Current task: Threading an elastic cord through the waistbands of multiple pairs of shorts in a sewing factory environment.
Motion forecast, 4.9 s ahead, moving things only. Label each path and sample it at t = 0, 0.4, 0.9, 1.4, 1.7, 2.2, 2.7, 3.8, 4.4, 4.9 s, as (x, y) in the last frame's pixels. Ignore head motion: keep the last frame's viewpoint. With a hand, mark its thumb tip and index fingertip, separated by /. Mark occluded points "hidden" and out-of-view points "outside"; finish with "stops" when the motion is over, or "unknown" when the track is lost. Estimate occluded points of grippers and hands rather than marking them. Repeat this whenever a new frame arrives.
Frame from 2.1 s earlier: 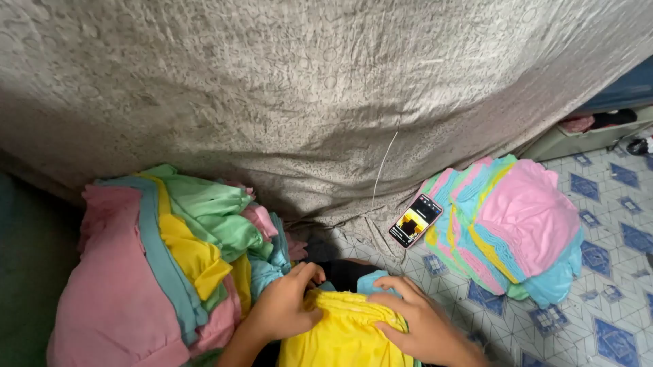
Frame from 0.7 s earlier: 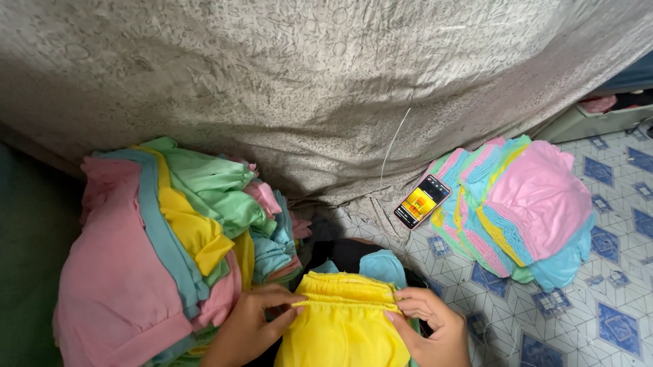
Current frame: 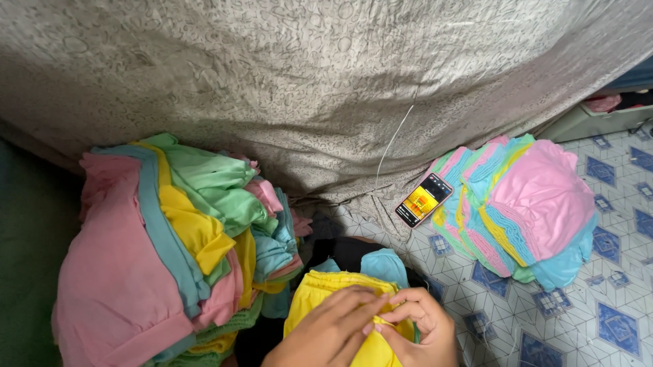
left hand: (368, 328)/(386, 297) (365, 334)/(379, 302) (358, 334)/(371, 295) (362, 332)/(379, 293) (366, 333)/(384, 296) (369, 333)/(385, 301) (357, 336)/(373, 298) (370, 322)/(385, 290) (352, 333)/(371, 301) (353, 337)/(371, 303)
right hand: (375, 323)/(387, 307) (388, 325)/(388, 301) (390, 296)/(386, 288) (382, 317)/(380, 316) (384, 320)/(381, 319) (379, 323)/(380, 325) (390, 295)/(389, 290) (372, 322)/(371, 307) (388, 296)/(390, 286) (391, 304)/(387, 297)

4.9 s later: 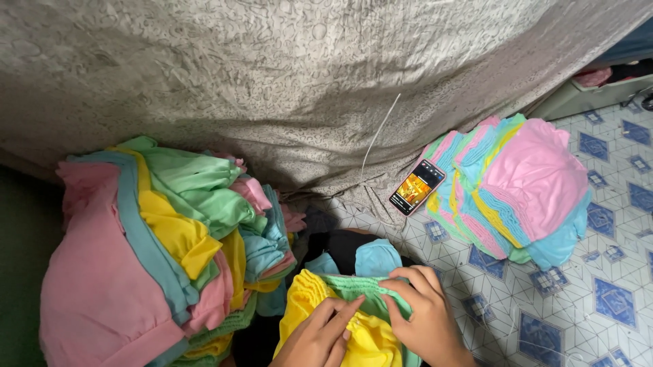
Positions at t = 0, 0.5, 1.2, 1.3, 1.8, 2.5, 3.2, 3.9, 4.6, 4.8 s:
left hand: (348, 329)/(365, 294) (360, 331)/(378, 291) (350, 318)/(371, 291) (351, 323)/(374, 296) (349, 328)/(372, 295) (356, 323)/(376, 285) (347, 319)/(368, 293) (337, 335)/(368, 299) (349, 321)/(374, 286) (348, 327)/(372, 289)
right hand: (386, 293)/(381, 287) (383, 308)/(376, 302) (371, 312)/(364, 307) (369, 320)/(366, 313) (383, 287)/(386, 279) (374, 305)/(378, 293) (374, 310)/(373, 291) (383, 289)/(384, 290) (374, 306)/(382, 277) (374, 309)/(387, 279)

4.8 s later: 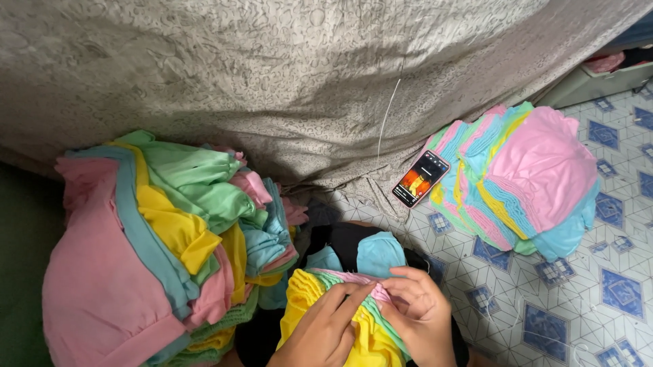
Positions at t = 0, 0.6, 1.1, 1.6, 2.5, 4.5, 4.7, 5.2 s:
stack of pastel shorts with yellow top: (347, 312) (346, 312) (350, 315) (352, 318) (351, 318) (348, 275) (346, 282) (347, 294)
left hand: (351, 322)/(375, 283) (348, 314)/(371, 283) (348, 307)/(377, 279) (338, 328)/(372, 294) (348, 325)/(383, 287) (375, 288)/(385, 282) (381, 304)/(383, 275) (375, 323)/(380, 279)
right hand: (376, 303)/(390, 272) (375, 299)/(387, 275) (398, 284)/(387, 272) (385, 287)/(383, 280) (382, 302)/(392, 262) (386, 287)/(381, 274) (383, 290)/(401, 247) (380, 296)/(383, 268)

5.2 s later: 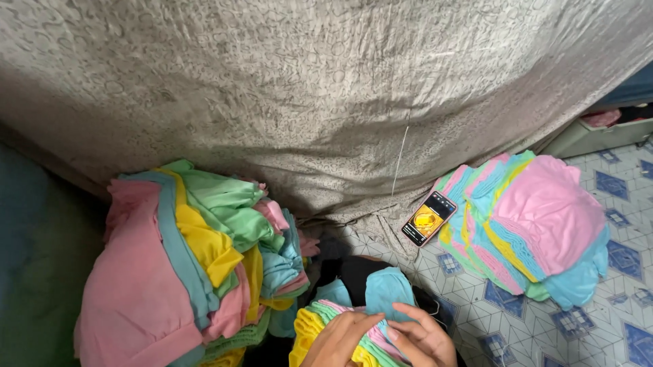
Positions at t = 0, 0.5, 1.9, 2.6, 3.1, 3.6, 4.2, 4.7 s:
stack of pastel shorts with yellow top: (355, 326) (354, 329) (359, 330) (355, 335) (355, 338) (354, 340) (359, 331) (359, 316)
left hand: (382, 351)/(388, 311) (354, 349)/(381, 315) (378, 363)/(379, 346) outside/(377, 313) (347, 353)/(372, 312) (345, 342)/(369, 308) (338, 350)/(379, 308) (378, 348)/(384, 307)
right hand: (388, 332)/(391, 305) (381, 336)/(404, 294) (377, 330)/(382, 337) (376, 337)/(377, 332) (373, 335)/(370, 326) (372, 326)/(363, 319) (391, 308)/(371, 320) (427, 135)/(415, 133)

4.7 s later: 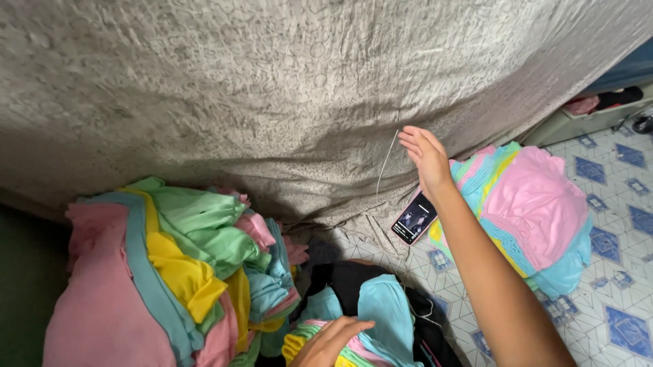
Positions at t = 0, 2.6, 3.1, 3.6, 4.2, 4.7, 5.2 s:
stack of pastel shorts with yellow top: (355, 332) (355, 347) (354, 352) stops
needle with white cord: (386, 161) hidden outside outside outside outside outside
left hand: outside/(380, 319) (361, 362)/(372, 305) outside/(377, 317) outside/(379, 319) outside/(379, 319) stops

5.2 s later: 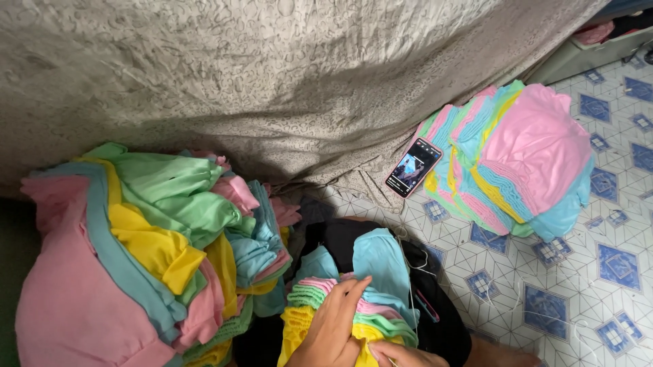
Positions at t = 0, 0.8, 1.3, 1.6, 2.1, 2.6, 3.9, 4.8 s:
needle with white cord: (391, 360) (379, 318) (381, 320) (379, 320) (386, 322) (372, 322) (376, 298) (383, 290)
left hand: (353, 331)/(372, 279) (343, 340)/(363, 288) (350, 321)/(364, 299) (354, 317)/(364, 291) (361, 328)/(367, 303) (351, 329)/(358, 303) (352, 334)/(362, 302) (346, 327)/(355, 296)
right hand: (380, 356)/(374, 341) (359, 323)/(365, 281) (361, 321)/(360, 312) (361, 315)/(359, 309) (367, 321)/(365, 313) (363, 328)/(366, 320) (388, 258)/(380, 258) (360, 307)/(362, 307)

